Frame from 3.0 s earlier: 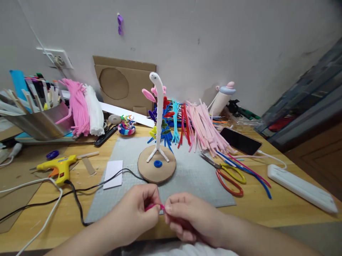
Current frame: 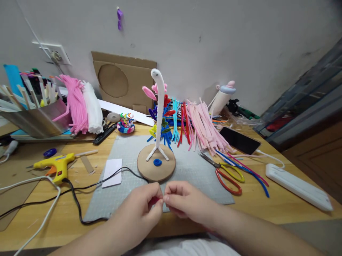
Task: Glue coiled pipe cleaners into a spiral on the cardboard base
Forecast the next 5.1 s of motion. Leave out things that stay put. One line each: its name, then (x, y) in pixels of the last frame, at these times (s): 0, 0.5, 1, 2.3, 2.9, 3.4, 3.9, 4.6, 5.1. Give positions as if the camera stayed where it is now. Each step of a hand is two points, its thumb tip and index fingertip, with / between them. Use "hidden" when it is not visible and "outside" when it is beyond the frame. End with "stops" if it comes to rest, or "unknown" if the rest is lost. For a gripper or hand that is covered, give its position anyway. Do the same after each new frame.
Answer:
bright pink pipe cleaner: (157, 202) (172, 204) (163, 209) (160, 199) (195, 172) (188, 174) (163, 153) (165, 165) (166, 166)
left hand: (161, 200)/(157, 208) (159, 206)/(161, 207) (158, 209)/(158, 213) (151, 200)/(146, 205) (107, 195)/(101, 203) (155, 192)/(157, 169) (165, 160)/(170, 163) (162, 168)/(167, 173) (163, 171)/(167, 175)
right hand: (163, 199)/(170, 202) (171, 201)/(174, 206) (171, 215)/(174, 222) (183, 204)/(177, 201) (297, 148)/(280, 154) (191, 170)/(184, 184) (189, 163)/(183, 161) (206, 142)/(198, 137) (221, 138)/(214, 137)

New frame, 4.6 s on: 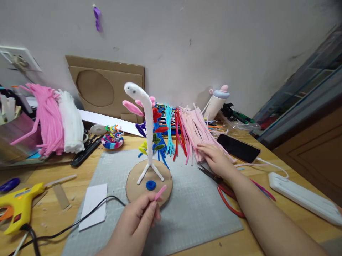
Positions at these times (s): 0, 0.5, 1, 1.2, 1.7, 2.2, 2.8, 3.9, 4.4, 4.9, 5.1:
bright pink pipe cleaner: (160, 193) (161, 194) (164, 197) (164, 197) (165, 199) (165, 198) (165, 198) (167, 200) (168, 202) (149, 201) outside
pale pink pipe cleaners: hidden hidden hidden hidden hidden hidden hidden (211, 141) (232, 106) (221, 187) outside
left hand: (156, 201)/(162, 204) (158, 204)/(164, 207) (159, 205)/(164, 215) (159, 206)/(163, 216) (161, 208)/(165, 217) (161, 206)/(164, 216) (162, 205)/(163, 218) (162, 208)/(165, 219) (163, 211)/(167, 219) (161, 212)/(158, 210) (153, 202)/(155, 197)
right hand: (205, 154)/(195, 149) (221, 150)/(213, 149) (218, 156)/(208, 146) (226, 143)/(223, 134) (250, 141)/(249, 136) (214, 151)/(212, 148) (213, 150)/(210, 147) (215, 138)/(212, 134) (247, 102)/(250, 102) unknown

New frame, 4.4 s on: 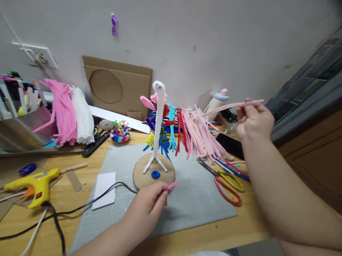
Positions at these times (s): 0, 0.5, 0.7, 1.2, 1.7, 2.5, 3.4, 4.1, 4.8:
bright pink pipe cleaner: (172, 186) (158, 181) (143, 229) (134, 231) (134, 230) (132, 235) (164, 187) (166, 187) (166, 191)
pale pink pipe cleaners: (230, 106) (218, 169) (208, 226) (184, 201) (167, 232) (165, 236) (171, 243) (172, 247) (177, 250)
left hand: (168, 192)/(171, 200) (168, 188)/(165, 189) (162, 179)/(162, 179) (153, 171)/(154, 170) (158, 173)/(155, 172) (162, 178)/(158, 176) (157, 192)/(167, 186) (160, 197)/(172, 188) (164, 193)/(171, 193)

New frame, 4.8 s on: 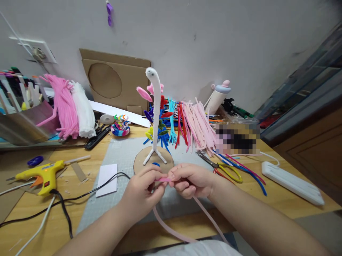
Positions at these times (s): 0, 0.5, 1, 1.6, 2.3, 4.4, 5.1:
bright pink pipe cleaner: (164, 180) (179, 212) (162, 199) (163, 198) (184, 220) (153, 197) (157, 197)
pale pink pipe cleaners: (172, 231) (183, 250) outside outside (211, 248) (243, 233) (210, 207)
left hand: (161, 182)/(168, 182) (167, 205)/(174, 206) (164, 213)/(163, 216) (168, 210)/(165, 212) (167, 218)/(172, 227) (159, 203)/(147, 214) (157, 194)/(158, 204)
right hand: (171, 180)/(174, 184) (176, 204)/(181, 202) (177, 216)/(183, 219) (177, 212)/(183, 216) (181, 215)/(189, 212) unknown

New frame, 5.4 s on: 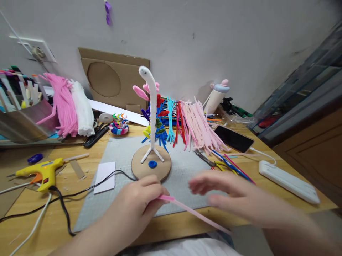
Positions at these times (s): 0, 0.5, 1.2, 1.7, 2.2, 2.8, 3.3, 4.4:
bright pink pipe cleaner: (166, 198) (156, 172) (162, 176) (160, 181) (158, 185) (156, 193) (159, 198) hidden
pale pink pipe cleaners: (200, 216) (191, 214) (194, 223) (190, 221) (194, 222) (195, 223) (193, 229) (185, 219)
left hand: (162, 195)/(167, 204) (156, 174)/(159, 174) (166, 177)/(161, 177) (160, 185)/(165, 184) (155, 190)/(169, 182) (156, 191)/(159, 197) (159, 199)/(167, 198) (159, 207)/(162, 207)
right hand: (208, 198)/(194, 189) (168, 175)/(170, 179) (163, 178)/(164, 180) (164, 176)/(167, 182) (164, 183)/(167, 186) (161, 191)/(166, 194) (164, 198)/(166, 203) (171, 201)/(172, 207)

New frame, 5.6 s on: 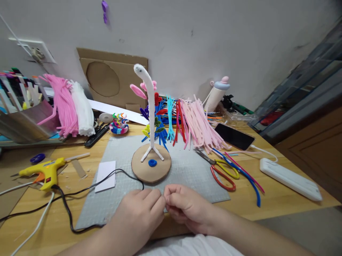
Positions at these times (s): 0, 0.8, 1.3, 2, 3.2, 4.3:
pale pink pipe cleaners: hidden (192, 230) (186, 221) (178, 210) (183, 213) (167, 200)
left hand: (158, 205)/(159, 214) (158, 202)/(161, 209) (159, 207)/(159, 210) (162, 210)/(164, 211) (159, 208)/(162, 215) (161, 193)/(153, 202)
right hand: (166, 203)/(170, 204) (168, 203)/(171, 202) (169, 213)/(172, 219) (172, 204)/(176, 208) (170, 202)/(172, 208) (168, 204)/(168, 202)

